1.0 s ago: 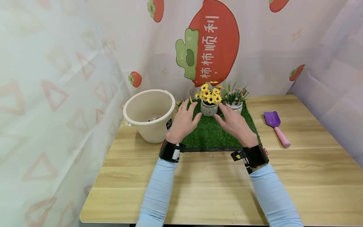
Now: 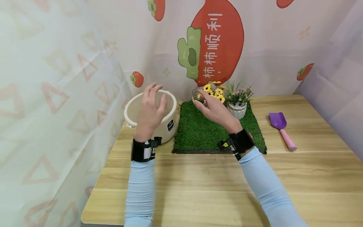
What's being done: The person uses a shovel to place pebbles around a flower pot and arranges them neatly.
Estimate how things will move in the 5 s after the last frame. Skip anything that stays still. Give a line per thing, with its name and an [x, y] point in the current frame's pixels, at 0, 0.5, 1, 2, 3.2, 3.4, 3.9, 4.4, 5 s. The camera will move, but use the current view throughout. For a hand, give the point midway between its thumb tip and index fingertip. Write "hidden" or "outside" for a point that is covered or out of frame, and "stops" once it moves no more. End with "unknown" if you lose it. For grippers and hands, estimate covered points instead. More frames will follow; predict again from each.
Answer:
cream plastic bucket: [157, 118] [157, 118] [157, 118] [157, 118] [154, 114] [154, 114] [155, 114] [158, 113] [165, 118]
left hand: [161, 90] [138, 90] [122, 93] [123, 103] [125, 106] [125, 106] [126, 107] [128, 107] [134, 112]
right hand: [192, 96] [183, 95] [177, 91] [169, 96] [170, 102] [171, 102] [172, 103] [174, 98] [184, 102]

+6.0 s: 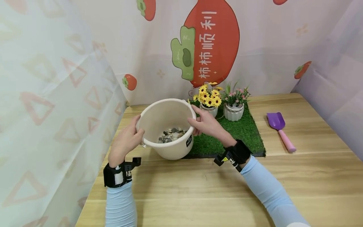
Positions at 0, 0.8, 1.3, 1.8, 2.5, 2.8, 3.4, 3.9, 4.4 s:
right hand: [186, 112] [200, 119] [221, 113] [240, 107] [259, 111] [264, 113] [277, 117] [283, 121] [280, 130]

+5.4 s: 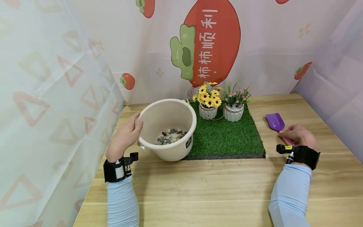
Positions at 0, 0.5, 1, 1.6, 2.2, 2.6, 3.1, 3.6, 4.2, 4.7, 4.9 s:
purple shovel with pink handle: [280, 131] [281, 130] [285, 127] [293, 107] [276, 93] [266, 88] [246, 88] [234, 90] [211, 93] [200, 101] [196, 103]
right hand: [280, 137] [282, 136] [285, 131] [291, 112] [279, 100] [268, 92] [250, 93] [239, 95] [220, 97] [209, 103] [206, 103]

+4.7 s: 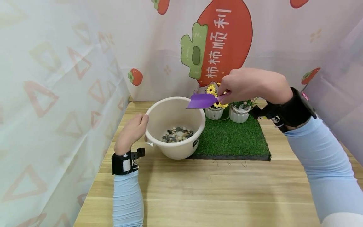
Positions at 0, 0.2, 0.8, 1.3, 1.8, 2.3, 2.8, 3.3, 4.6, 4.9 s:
purple shovel with pink handle: [216, 100] [212, 102] [200, 111] [195, 113] [194, 120] [195, 127] [195, 131] [192, 133] [181, 133] [180, 133]
right hand: [224, 102] [220, 102] [205, 109] [199, 109] [199, 114] [198, 118] [195, 125] [186, 125] [183, 133] [179, 135]

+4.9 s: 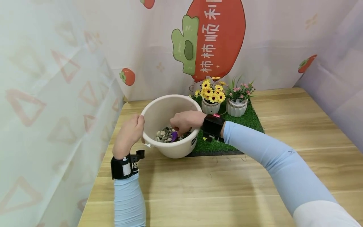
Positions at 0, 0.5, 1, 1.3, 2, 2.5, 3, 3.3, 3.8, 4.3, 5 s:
purple shovel with pink handle: [176, 132] [175, 129] [172, 125] [172, 124] [177, 116] [188, 111] [203, 103] [211, 101] [220, 99] [224, 101] [221, 107]
scoop of small pebbles: hidden [164, 132] [159, 130] [158, 128] [161, 121] [172, 113] [186, 104] [193, 101] [203, 99] [208, 100] [207, 106]
right hand: [175, 135] [175, 130] [171, 126] [172, 124] [178, 117] [189, 111] [207, 105] [214, 102] [223, 100] [227, 103] [224, 107]

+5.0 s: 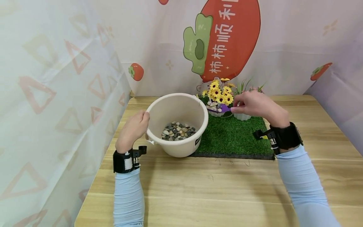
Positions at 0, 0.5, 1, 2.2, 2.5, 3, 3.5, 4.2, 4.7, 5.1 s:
purple shovel with pink handle: [229, 110] [227, 114] [225, 116] [221, 119] [224, 119] [229, 118] [232, 116] [232, 109] [229, 104] [223, 105]
scoop of small pebbles: [214, 107] [214, 110] [213, 112] hidden hidden [218, 122] stops
right hand: [231, 110] [229, 115] [226, 118] [223, 120] [226, 120] [231, 118] [234, 115] [235, 109] [231, 106] [225, 107]

